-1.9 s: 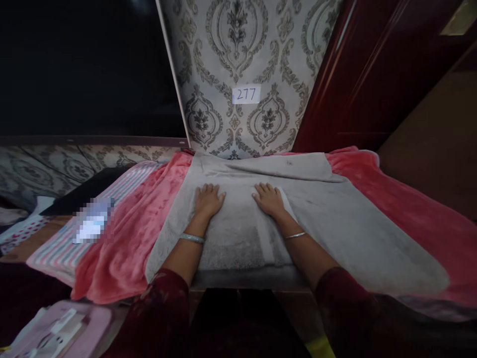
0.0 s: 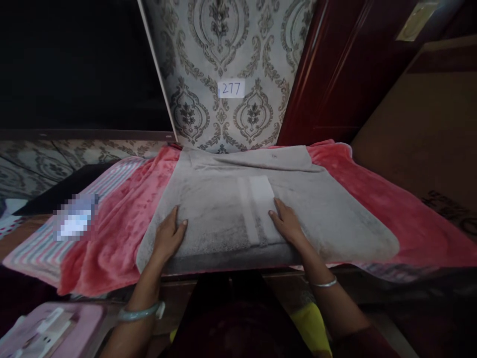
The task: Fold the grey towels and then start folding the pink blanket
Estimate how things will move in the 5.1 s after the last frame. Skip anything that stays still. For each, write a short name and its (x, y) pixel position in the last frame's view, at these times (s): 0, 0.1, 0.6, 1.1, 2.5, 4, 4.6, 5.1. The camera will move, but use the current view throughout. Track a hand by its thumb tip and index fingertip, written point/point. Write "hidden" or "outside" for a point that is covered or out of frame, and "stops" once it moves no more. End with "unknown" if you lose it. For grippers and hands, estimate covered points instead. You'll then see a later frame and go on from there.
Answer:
right hand: (270, 212)/(272, 200) (271, 211)/(273, 199) (274, 200)/(274, 193) (268, 199)/(270, 200) (268, 197)/(270, 199) (267, 195)/(270, 198) (264, 181)/(267, 190) (266, 184)/(268, 189)

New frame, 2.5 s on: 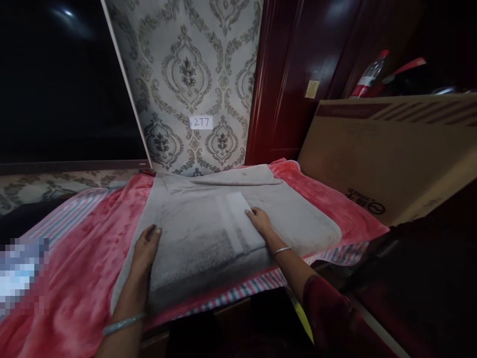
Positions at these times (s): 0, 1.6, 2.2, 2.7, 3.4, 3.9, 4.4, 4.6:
left hand: (160, 228)/(156, 225) (165, 228)/(163, 230) (170, 209)/(168, 214) (169, 211)/(163, 212) (169, 212)/(166, 214) (189, 209)/(184, 199) (198, 213)/(192, 205) (197, 213)/(192, 205)
right hand: (246, 211)/(248, 213) (245, 210)/(248, 213) (241, 198)/(244, 206) (243, 200)/(245, 205) (244, 199)/(245, 204) (210, 205)/(209, 196) (217, 207)/(219, 199) (237, 208)/(237, 199)

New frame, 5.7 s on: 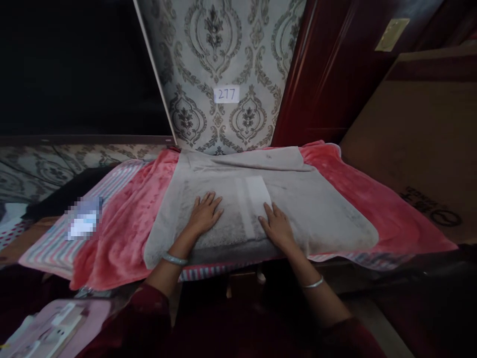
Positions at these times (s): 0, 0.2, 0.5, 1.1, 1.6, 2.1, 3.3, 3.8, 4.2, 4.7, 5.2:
small grey towel with a woven band: (230, 209) (230, 209) (230, 209) (223, 211) (222, 212) (219, 212) (222, 203) (234, 168) (236, 202) (238, 207) (238, 206)
left hand: (220, 210)/(220, 199) (200, 208)/(194, 197) (184, 206)/(179, 200) (188, 203)/(186, 211) (190, 205)/(189, 208) (186, 205)/(190, 204) (159, 215)/(179, 211) (215, 212)/(217, 206) (210, 192)/(207, 190) (213, 197)/(210, 195) (212, 207)/(211, 193)
right hand: (261, 217)/(266, 205) (261, 218)/(266, 206) (262, 218)/(265, 206) (262, 218)/(266, 206) (241, 192)/(239, 179) (217, 190)/(215, 183) (220, 175)/(219, 171) (251, 136)/(254, 134) (262, 178)/(259, 179) (262, 194)/(259, 189) (265, 194)/(262, 181)

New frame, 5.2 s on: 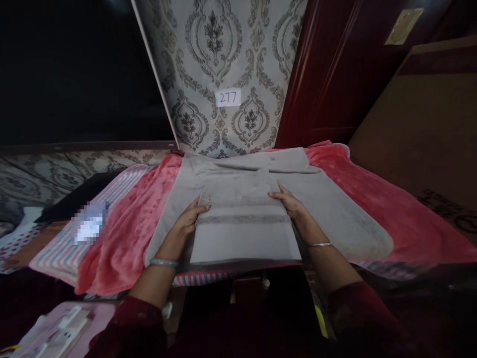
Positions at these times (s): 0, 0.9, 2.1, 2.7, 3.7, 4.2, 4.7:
left hand: (213, 212)/(213, 197) (209, 187)/(201, 174) (241, 231)/(245, 212) (237, 246)/(243, 224) (234, 242)/(237, 224) (228, 233)/(231, 221) (200, 208)/(202, 205)
right hand: (267, 198)/(265, 185) (261, 189)/(264, 178) (255, 180)/(254, 174) (227, 187)/(223, 180) (237, 193)/(235, 183) (268, 204)/(270, 196) (265, 201)/(263, 202)

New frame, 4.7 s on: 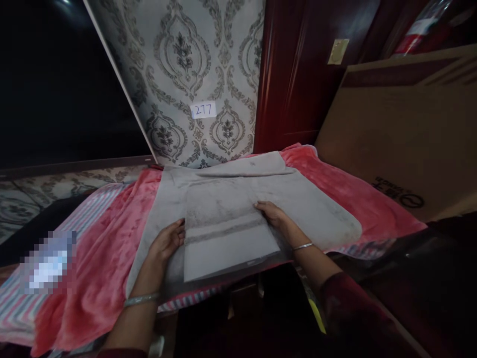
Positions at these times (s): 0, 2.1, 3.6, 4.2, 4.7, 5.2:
small grey towel with a woven band: (225, 221) (430, 242) outside outside outside outside
left hand: (186, 224)/(187, 220) (352, 185)/(355, 181) outside outside outside (278, 233)/(286, 213)
right hand: (250, 206)/(249, 208) outside unknown

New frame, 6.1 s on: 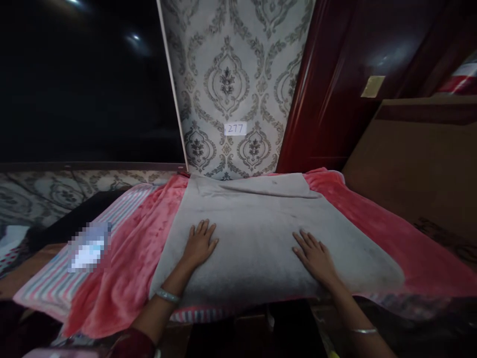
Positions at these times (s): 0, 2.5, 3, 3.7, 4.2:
large grey plush towel: (261, 237) (250, 190) (251, 188) (251, 192) (251, 201)
left hand: (214, 240)/(213, 226) (193, 179)/(193, 179) (215, 184)/(214, 181) (233, 197)/(235, 190) (233, 189)/(231, 183)
right hand: (294, 248)/(293, 235) (302, 174)/(305, 174) (285, 171)/(285, 169) (267, 179)/(266, 175) (274, 173)/(271, 169)

